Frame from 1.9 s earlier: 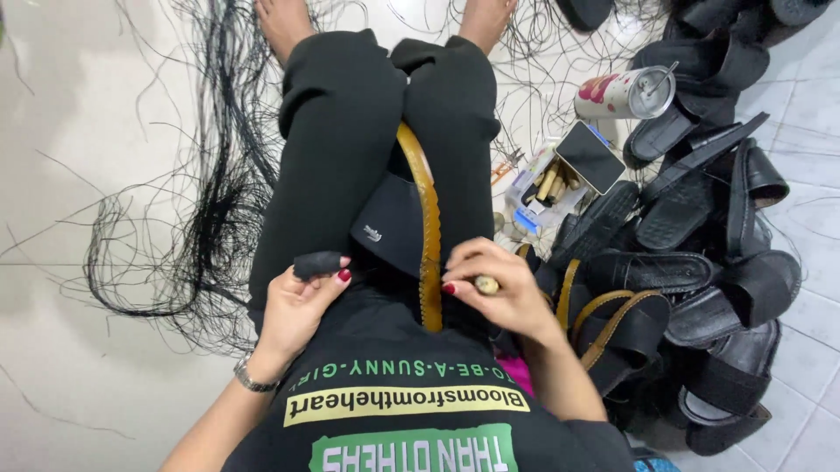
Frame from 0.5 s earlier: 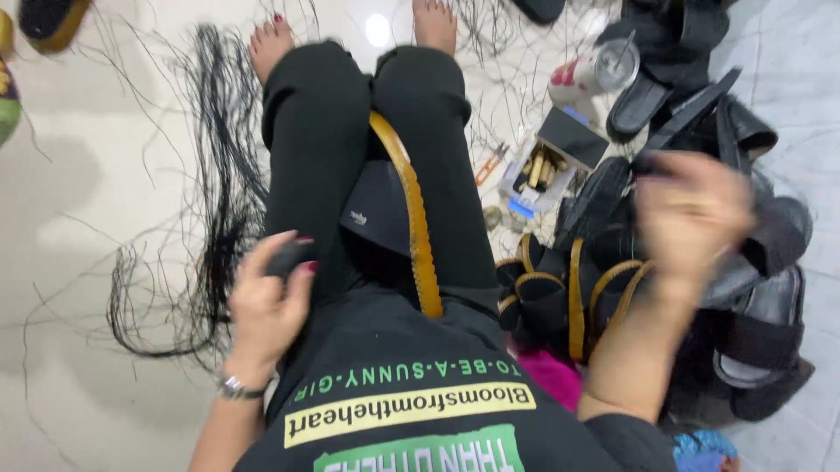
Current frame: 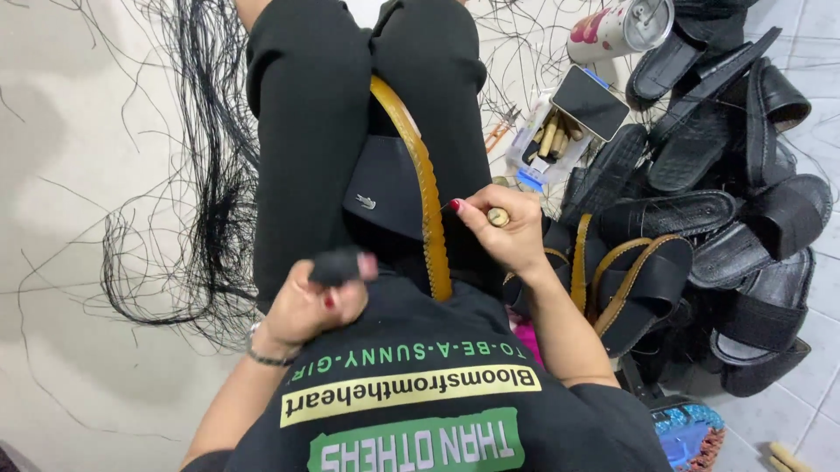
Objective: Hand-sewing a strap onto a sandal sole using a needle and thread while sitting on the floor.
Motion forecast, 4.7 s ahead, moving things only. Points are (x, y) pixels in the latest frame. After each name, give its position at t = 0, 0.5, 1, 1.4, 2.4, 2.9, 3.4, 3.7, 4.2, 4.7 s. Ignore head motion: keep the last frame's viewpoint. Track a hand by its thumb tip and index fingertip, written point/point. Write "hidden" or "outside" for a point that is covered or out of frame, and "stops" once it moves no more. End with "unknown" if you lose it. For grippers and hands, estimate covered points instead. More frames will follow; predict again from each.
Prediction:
wooden-handled sewing awl: (499, 216) (476, 223) (497, 252) (467, 214) (484, 252) (560, 253) (652, 257) (671, 247) (713, 284) (780, 207)
black sewing thread strand: (442, 210) (444, 216) (445, 256) (443, 249) (438, 233) (500, 241) (619, 251) (633, 240) (612, 262) (525, 242)
left hand: (355, 303)/(371, 271) (383, 266)/(348, 285) (431, 272)/(388, 232) (432, 275)/(389, 224) (302, 313)/(276, 337) (418, 273)/(367, 274) (434, 268)/(391, 250) (412, 272)/(374, 253) (559, 269)/(540, 276) (370, 223)/(367, 208)
right hand: (455, 204)/(460, 215) (435, 221)/(447, 178) (475, 249)/(482, 267) (426, 204)/(447, 161) (464, 261)/(456, 249) (530, 259)/(512, 267) (681, 239)/(670, 256) (719, 229)/(690, 247) (691, 282)/(673, 311) (806, 139)/(809, 129)

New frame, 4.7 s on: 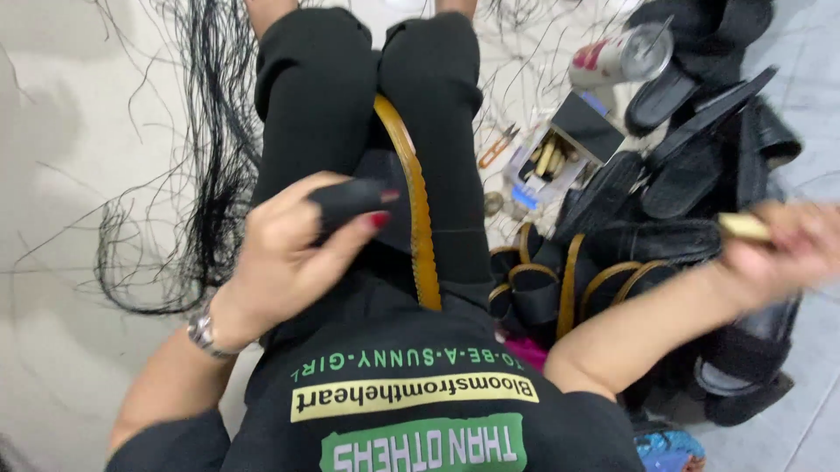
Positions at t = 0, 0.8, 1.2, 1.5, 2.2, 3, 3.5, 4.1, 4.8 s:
black slide sandal with tan sole: (400, 205) (400, 205) (400, 205) (415, 178) (381, 200) (410, 190) (413, 190) (412, 192) (421, 190)
wooden-handled sewing awl: (774, 233) (495, 228) (485, 226) (457, 241) (485, 237) (520, 231) (544, 239) (480, 226) (490, 222)
black sewing thread strand: (533, 252) (441, 225) (429, 224) hidden hidden (497, 239) (515, 237) hidden hidden
left hand: (385, 225)/(383, 209) (356, 283)/(373, 264) (374, 283)/(342, 309) (429, 282)/(402, 272) (237, 203)/(208, 151) (435, 251)/(405, 163) (436, 250)/(408, 165) (430, 263)/(399, 170) (441, 260)/(422, 175)
right hand: (803, 169)/(806, 160) (453, 222)/(456, 227) (444, 220)/(449, 228) (430, 230)/(451, 164) (502, 201)/(504, 203) (493, 248)/(492, 248) (534, 233)/(539, 240) (477, 241)/(446, 210) (491, 243)/(457, 203)

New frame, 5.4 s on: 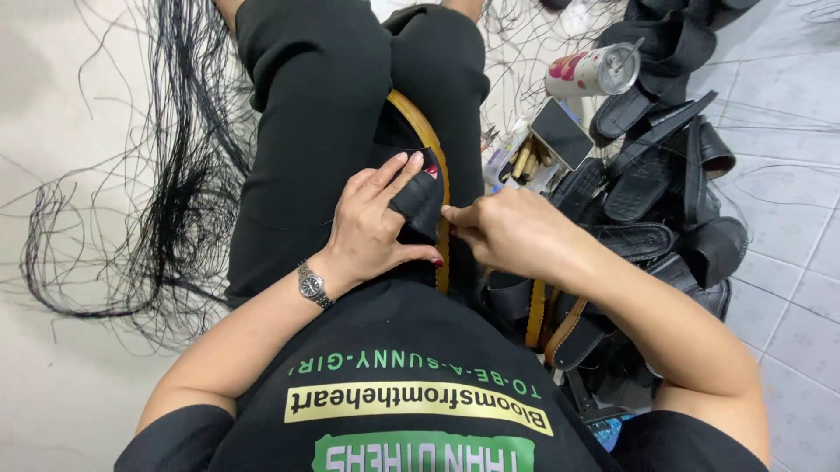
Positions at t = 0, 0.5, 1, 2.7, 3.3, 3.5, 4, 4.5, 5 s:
black slide sandal with tan sole: (423, 193) (403, 192) (403, 192) (403, 192) (403, 192) (403, 192) (403, 192) (411, 196) (417, 194)
wooden-handled sewing awl: hidden hidden hidden hidden (492, 223) (457, 222) (521, 220) (483, 229) (476, 227)
black sewing thread strand: hidden (391, 260) hidden (457, 228) (444, 234) (337, 269) hidden hidden hidden
left hand: (443, 252)/(430, 175) (356, 303)/(356, 289) (401, 242)/(396, 225) (286, 255)/(283, 244) (343, 263)/(301, 282) (336, 302)/(300, 332) (231, 220)/(180, 193) (408, 278)/(384, 167) (424, 265)/(399, 170)
right hand: (469, 232)/(460, 230) (468, 238)/(456, 231) (463, 221)/(458, 222) (727, 215)/(763, 212) (463, 228)/(458, 234) (425, 220)/(427, 228) (504, 234)/(492, 191) (479, 240)/(446, 211) (479, 249)/(444, 207)

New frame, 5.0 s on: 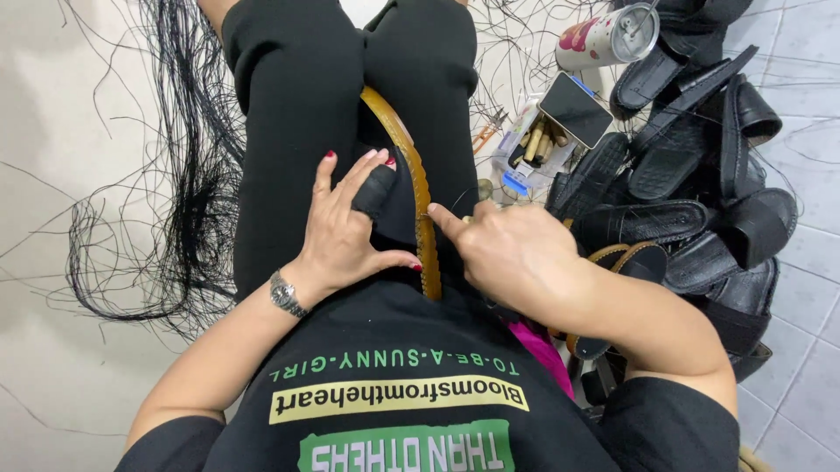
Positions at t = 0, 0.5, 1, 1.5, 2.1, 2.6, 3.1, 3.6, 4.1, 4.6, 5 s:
black slide sandal with tan sole: (400, 195) (409, 190) (397, 182) (408, 165) (377, 189) (393, 182) (397, 178) (393, 181) (387, 164) (407, 151) (409, 167)
wooden-handled sewing awl: (470, 223) (467, 212) (464, 201) (452, 201) (438, 201) (508, 217) (471, 212) (456, 209) (449, 186) (456, 185) (461, 184)
left hand: (421, 264)/(389, 169) (423, 251)/(395, 164) (418, 242)/(366, 193) (411, 273)/(376, 220) (327, 269)/(303, 253) (415, 242)/(373, 142) (410, 248)/(377, 136) (416, 253)/(390, 158) (420, 230)/(361, 153) (414, 273)/(377, 212) (413, 283)/(373, 208)
right hand: (473, 246)/(437, 204) (463, 227)/(435, 204) (460, 206)/(449, 188) (473, 174)/(463, 168) (444, 204)/(433, 193) (531, 259)/(500, 207) (466, 217)/(429, 192) (453, 222)/(421, 197) (448, 186)/(434, 171) (477, 164)/(471, 153) (473, 173)/(467, 171)

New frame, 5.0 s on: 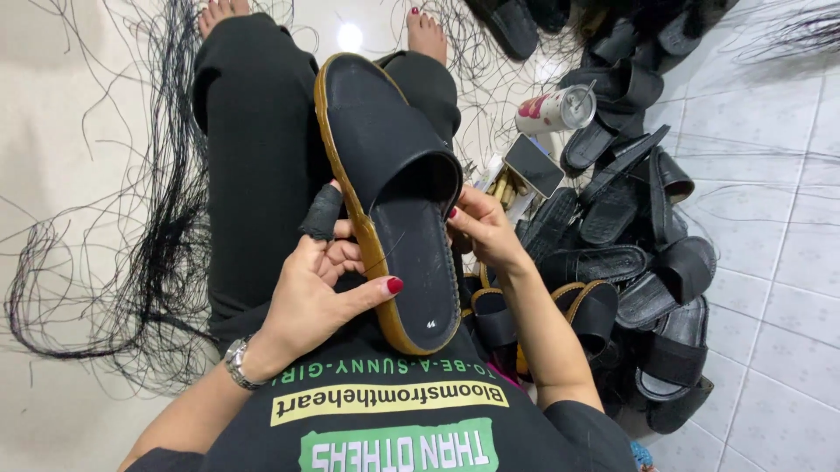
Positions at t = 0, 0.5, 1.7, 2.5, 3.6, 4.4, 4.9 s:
black slide sandal with tan sole: (391, 201) (374, 200) (366, 232) stops
wooden-handled sewing awl: (437, 213) (443, 212) (410, 239) hidden (418, 247) (465, 251) (464, 237)
black sewing thread strand: (407, 233) hidden hidden hidden (355, 263) (417, 240) (412, 230)
left hand: (398, 295)/(361, 230) (343, 298)/(337, 255) (348, 304)/(347, 292) (354, 268)/(352, 257) (313, 270)/(303, 250) (331, 338)/(341, 312) (338, 311)/(301, 339)
right hand: (446, 207)/(441, 205) (444, 219)/(435, 206) (428, 249)/(408, 233) (419, 235)/(418, 235) (431, 232)/(426, 225) (433, 241)/(432, 237) (425, 229)/(429, 235)

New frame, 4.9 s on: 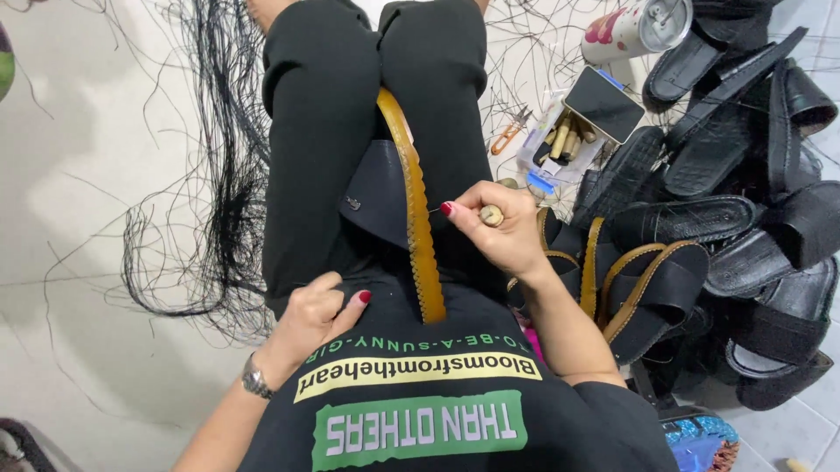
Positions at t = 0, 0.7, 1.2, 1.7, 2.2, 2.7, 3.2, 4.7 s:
black slide sandal with tan sole: (394, 206) (434, 204) (525, 222) (458, 160) (382, 180) (381, 198) (383, 193) (359, 196)
wooden-handled sewing awl: (491, 215) (528, 228) (590, 253) (514, 247) (419, 248) (463, 216) (450, 209) (431, 228)
left hand: (363, 293)/(330, 320) (409, 266)/(381, 231) (531, 270)/(495, 238) (388, 266)/(388, 214) (261, 242)/(256, 229) (386, 259)/(342, 166) (408, 251)/(367, 150) (345, 277)/(336, 265)
right hand: (447, 208)/(452, 214) (485, 222)/(506, 149) (565, 248)/(556, 222) (480, 231)/(529, 151) (407, 228)/(410, 170) (464, 226)/(432, 198) (450, 217)/(413, 201) (438, 235)/(428, 219)

